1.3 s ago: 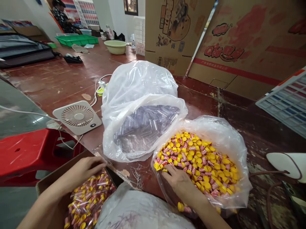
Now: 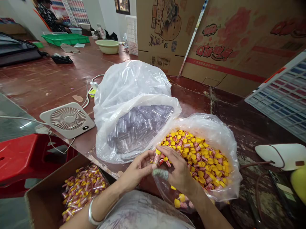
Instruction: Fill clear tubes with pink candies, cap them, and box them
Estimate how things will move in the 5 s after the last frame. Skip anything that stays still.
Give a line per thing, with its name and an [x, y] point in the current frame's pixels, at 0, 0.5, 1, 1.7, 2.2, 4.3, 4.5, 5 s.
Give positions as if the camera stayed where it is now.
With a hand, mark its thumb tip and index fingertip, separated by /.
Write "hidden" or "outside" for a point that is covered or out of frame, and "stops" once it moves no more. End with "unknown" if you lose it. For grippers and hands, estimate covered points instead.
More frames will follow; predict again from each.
clear candy tube with yellow cap: [156, 158] [144, 148] [132, 149] [150, 164] [153, 161] hidden hidden hidden
left hand: [160, 167]/[160, 158] [153, 154]/[150, 153] [135, 151]/[137, 150] [163, 171]/[162, 169] [166, 168]/[164, 169] unknown
right hand: [161, 163]/[156, 149] [172, 160]/[173, 143] [173, 164]/[165, 162] [168, 161]/[164, 155] [158, 170]/[158, 154] [165, 169]/[156, 167] [165, 169]/[156, 166] [170, 165]/[170, 160]

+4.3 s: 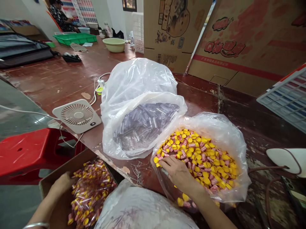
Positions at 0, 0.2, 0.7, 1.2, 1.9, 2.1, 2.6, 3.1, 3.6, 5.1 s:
clear candy tube with yellow cap: hidden hidden [173, 157] [166, 161] [150, 146] [143, 135] [133, 144] [151, 157] [141, 148] [128, 169]
clear candy tube with yellow cap: hidden hidden hidden hidden hidden hidden hidden [161, 159] [148, 148] [135, 169]
right hand: [169, 167]/[160, 165] [168, 167]/[159, 164] [174, 164]/[174, 159] [171, 160]/[166, 154] [168, 165]/[168, 147] [179, 163]/[167, 154] [170, 166]/[162, 163] [161, 168]/[160, 152] [173, 164]/[168, 150] [165, 178]/[161, 156]

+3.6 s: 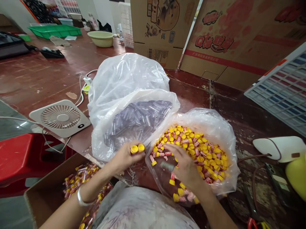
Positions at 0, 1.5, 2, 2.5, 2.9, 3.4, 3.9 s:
clear candy tube with yellow cap: [134, 149] [120, 173] hidden hidden hidden hidden hidden
clear candy tube with yellow cap: [141, 148] [128, 172] hidden hidden hidden hidden hidden
clear candy tube with yellow cap: hidden hidden hidden hidden hidden [141, 153] [157, 159]
left hand: [146, 154]/[144, 152] [130, 192]/[132, 182] unknown
right hand: [168, 162]/[162, 150] [160, 177]/[155, 157] [190, 180]/[184, 181] [181, 185]/[173, 178] [174, 164]/[167, 162] [174, 155]/[170, 149] [160, 166]/[155, 154]

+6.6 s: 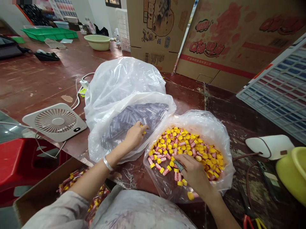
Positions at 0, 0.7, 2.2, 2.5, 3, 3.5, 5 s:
clear candy tube with yellow cap: [144, 133] [145, 183] hidden hidden hidden hidden hidden
left hand: [144, 134]/[150, 130] [156, 190]/[155, 181] unknown
right hand: [179, 165]/[171, 159] [178, 174]/[165, 170] [186, 163]/[178, 156] [177, 164]/[169, 159] [179, 167]/[171, 163] [175, 162]/[173, 160] [156, 171]/[154, 154]

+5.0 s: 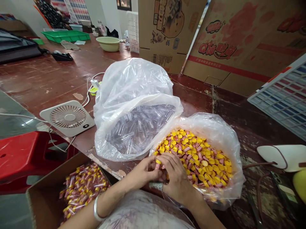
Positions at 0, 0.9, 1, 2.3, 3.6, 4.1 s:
clear candy tube with yellow cap: [158, 165] [144, 164] [147, 167] [132, 145] hidden hidden
clear candy tube with yellow cap: hidden [175, 154] [169, 156] [139, 144] hidden hidden
left hand: [165, 170]/[162, 168] [155, 168]/[157, 163] [160, 171]/[161, 167] [145, 149]/[146, 143] unknown
right hand: [161, 172]/[159, 154] [177, 160]/[176, 153] [175, 161]/[172, 154] [179, 174]/[174, 174] [180, 170]/[167, 162] [179, 170]/[169, 166]

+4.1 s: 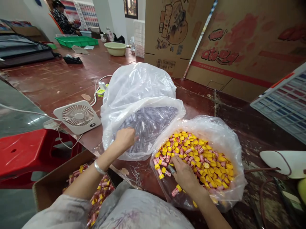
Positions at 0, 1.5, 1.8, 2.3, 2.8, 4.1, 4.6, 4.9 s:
clear candy tube with yellow cap: hidden [134, 146] [146, 160] [154, 162] [137, 144] [150, 174] [108, 183] hidden
clear candy tube with yellow cap: hidden hidden [173, 155] [164, 166] hidden [157, 169] [114, 185] hidden
clear candy tube with yellow cap: hidden hidden hidden hidden hidden [165, 165] [119, 188] hidden
left hand: [138, 137]/[134, 137] [132, 146]/[134, 143] [156, 165]/[157, 159] [168, 168]/[170, 168] [136, 145]/[135, 143] [160, 167]/[164, 162] [125, 196]/[127, 190] unknown
right hand: [180, 171]/[171, 166] [175, 176]/[164, 172] [174, 161]/[173, 150] [164, 173]/[161, 157] [173, 178]/[160, 173] [160, 180]/[163, 155] [154, 184]/[148, 162] [171, 166]/[160, 162]

